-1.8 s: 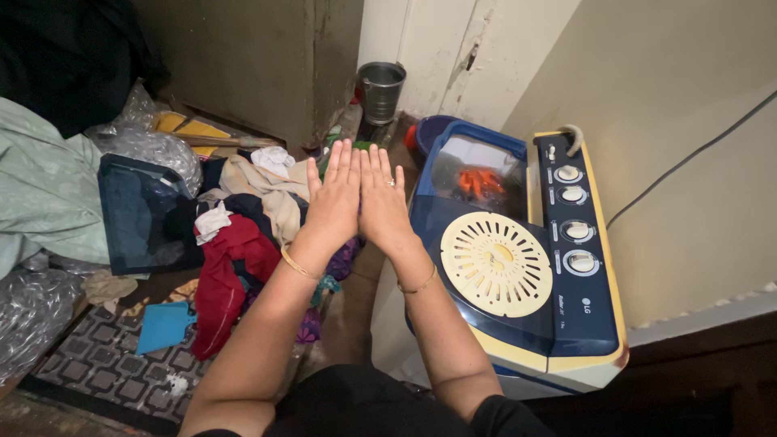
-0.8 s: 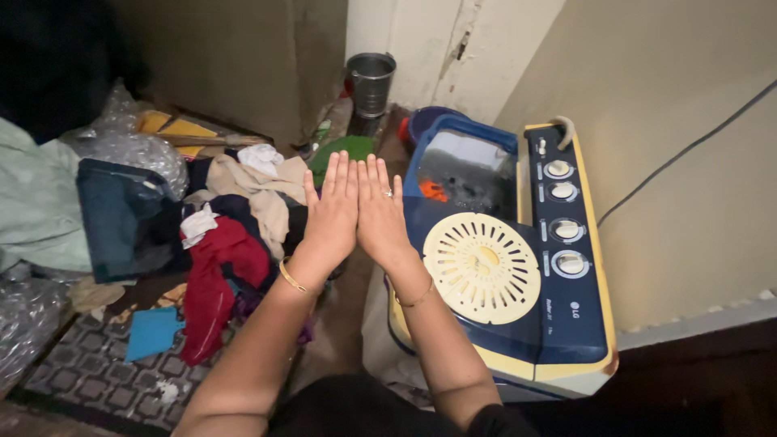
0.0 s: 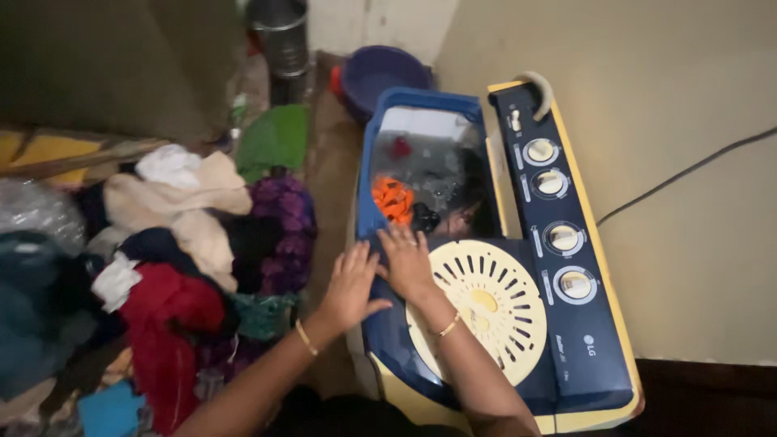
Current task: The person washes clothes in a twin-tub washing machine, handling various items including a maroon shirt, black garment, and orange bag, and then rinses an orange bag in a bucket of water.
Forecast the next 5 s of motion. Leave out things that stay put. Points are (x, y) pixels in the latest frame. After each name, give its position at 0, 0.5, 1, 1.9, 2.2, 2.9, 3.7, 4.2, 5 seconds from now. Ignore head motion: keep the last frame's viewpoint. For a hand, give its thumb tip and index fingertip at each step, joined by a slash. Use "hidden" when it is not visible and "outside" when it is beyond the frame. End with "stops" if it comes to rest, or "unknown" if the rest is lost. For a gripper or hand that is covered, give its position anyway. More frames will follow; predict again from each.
black underwear with lettered waistband: hidden hidden hidden hidden hidden (436, 323) (484, 304) (518, 286) (531, 264)
cream wash timer knob: (540, 151) (540, 151) (540, 151) (540, 151) (689, 177) (763, 143) stops
left hand: (387, 304)/(375, 255) (435, 346)/(421, 286) (422, 249)/(430, 220) (449, 207)/(449, 206) (507, 196)/(511, 198) (504, 207)/(510, 216) (508, 234)/(556, 261) (573, 232)/(597, 251) (618, 216)/(625, 229)
right hand: (376, 266)/(381, 226) (423, 300)/(431, 269) (439, 250)/(448, 240) (639, 227)/(636, 250) (639, 271)/(650, 280) (470, 294)/(489, 308) (608, 269)/(598, 276) (568, 256)/(566, 259) (587, 243)/(594, 232)

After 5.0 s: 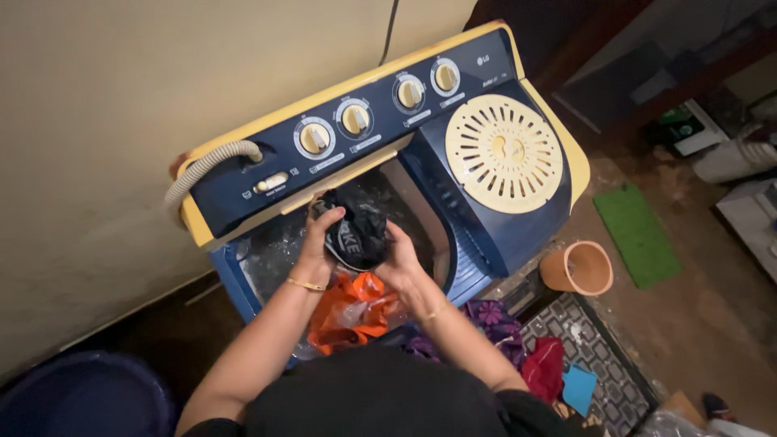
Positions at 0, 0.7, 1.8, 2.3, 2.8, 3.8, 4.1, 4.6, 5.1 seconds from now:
black underwear with lettered waistband: (356, 233) (357, 257) (316, 239) (199, 286) (193, 317) stops
light blue garment: hidden hidden hidden hidden hidden hidden hidden (333, 233) (433, 138)
left hand: (341, 208)/(335, 190) (374, 239)/(374, 211) (334, 205)/(341, 215) (159, 300)/(136, 284) (284, 255)/(282, 249) (312, 262)/(317, 255) (308, 270)/(313, 261) (312, 252)/(309, 239) (357, 239)/(330, 190)
right hand: (382, 216)/(360, 217) (346, 255)/(338, 251) (330, 298)/(308, 297) (244, 244)/(251, 241) (297, 262)/(296, 257) (349, 277)/(339, 263) (324, 239)/(319, 231) (349, 237)/(348, 235) (554, 53)/(525, 101)

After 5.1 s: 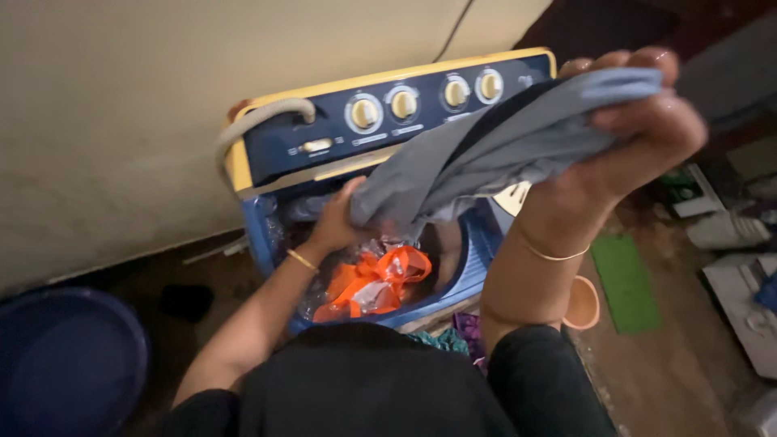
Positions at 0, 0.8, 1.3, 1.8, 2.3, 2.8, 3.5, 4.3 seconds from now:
light blue garment: (486, 152) (426, 214) (387, 217) (376, 208) (383, 204) (383, 238) (406, 249) (235, 205)
left hand: (374, 235)/(358, 182) (416, 199)/(433, 194) (355, 170)/(393, 176) (365, 177)/(378, 177) (359, 166)/(363, 167) (403, 212)/(404, 220) (398, 255)/(399, 250) (172, 169)/(202, 169)
right hand: (654, 96)/(612, 135) (429, 198)/(404, 194) (418, 199)/(400, 190) (442, 211)/(388, 209) (407, 203)/(418, 188) (359, 300)/(347, 292) (337, 294)/(335, 277) (325, 186)/(302, 193)

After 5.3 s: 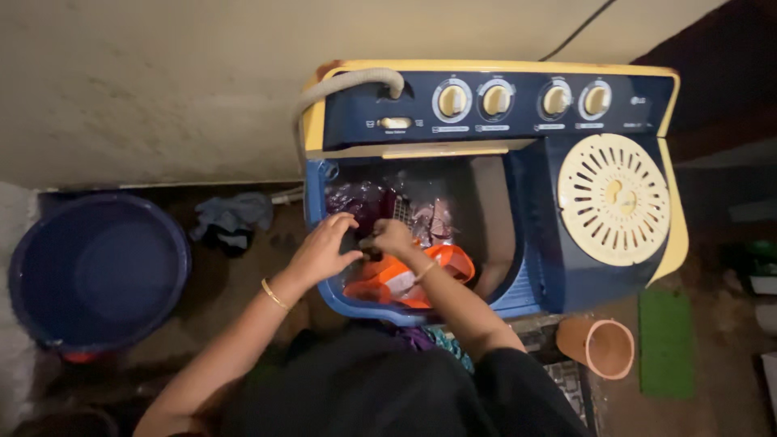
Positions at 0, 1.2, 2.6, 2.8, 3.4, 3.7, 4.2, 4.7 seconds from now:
maroon shirt: (374, 209) (484, 208) (440, 237) (443, 226) (481, 266) (466, 276) (452, 288) (324, 247)
left hand: (359, 255)/(354, 225) (413, 142)/(428, 141) (372, 186)/(402, 156) (394, 187)/(420, 183) (459, 187)/(455, 201) (485, 248)/(469, 232) (457, 264)/(454, 257) (349, 192)/(338, 191)
right hand: (365, 243)/(377, 240) (540, 263)/(537, 267) (483, 233)/(420, 213) (457, 204)/(439, 189) (426, 317)/(410, 305) (386, 313)/(388, 303) (372, 282)/(365, 267) (343, 312)/(314, 307)

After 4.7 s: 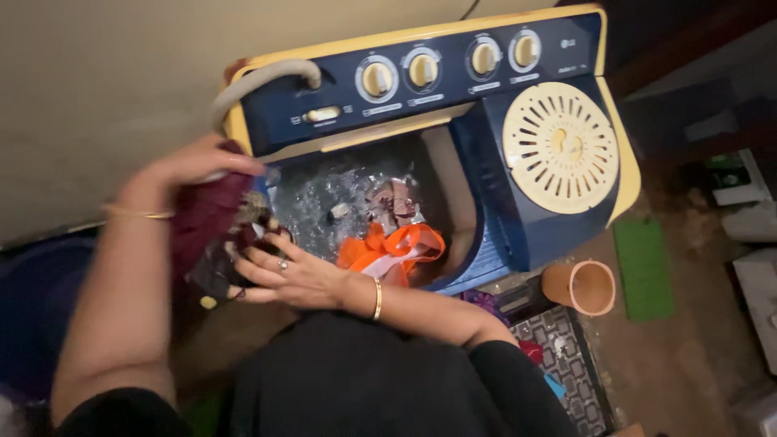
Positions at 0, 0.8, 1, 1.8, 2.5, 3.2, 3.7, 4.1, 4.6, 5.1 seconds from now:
maroon shirt: (218, 225) (91, 248) stops
plain black garment: hidden hidden (346, 215) (392, 221) (374, 118) (351, 170) (361, 177) (363, 166) (350, 166) (353, 222)
left hand: (258, 170)/(251, 172) (304, 209)/(308, 201) (298, 212)/(305, 193) (371, 236)/(364, 231) (356, 73)/(359, 66) (303, 137)/(329, 132) (327, 137)/(357, 135) (359, 176)/(366, 126) (311, 123)/(332, 124) (390, 202)/(385, 201)
right hand: (271, 289)/(235, 289) (322, 219)/(321, 211) (335, 194)/(336, 196) (456, 204)/(454, 193) (472, 107)/(475, 89) (416, 155)/(378, 150) (386, 164)/(370, 163) (413, 152)/(370, 146) (356, 176)/(369, 154) (322, 275)/(315, 269)

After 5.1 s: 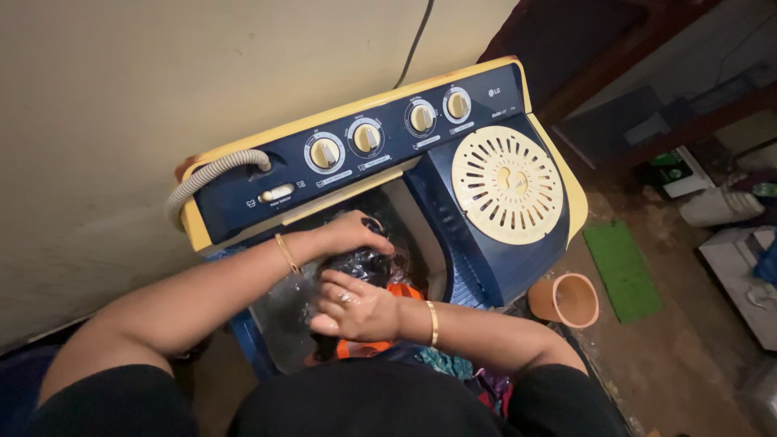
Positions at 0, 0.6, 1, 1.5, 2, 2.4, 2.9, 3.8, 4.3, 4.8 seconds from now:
plain black garment: (356, 269) (332, 282) (126, 298) (164, 300) (164, 300) (164, 300) (164, 300) (164, 300) (164, 300) hidden
black pants with white stripes: hidden hidden (353, 242) (365, 247) (358, 259) (363, 231) (313, 238) (387, 253) (477, 172) (337, 216)
orange bag: (379, 325) (379, 325) (379, 325) (379, 325) (397, 284) (381, 279) (379, 295) stops
left hand: (388, 248)/(384, 248) (356, 261)/(353, 256) (146, 259)/(134, 256) (365, 271)/(358, 242) (344, 274)/(347, 270) (337, 263)/(336, 260) (282, 259)/(233, 252) (358, 280)/(360, 255) (369, 224)/(368, 191) (325, 147)/(299, 96)
right hand: (328, 322)/(320, 316) (316, 341)/(303, 335) (502, 270)/(501, 255) (532, 275)/(511, 264) (411, 263)/(411, 262) (398, 288)/(397, 255) (350, 299)/(358, 244) (385, 265)/(379, 251) (531, 152)/(526, 102) (353, 296)/(348, 287)

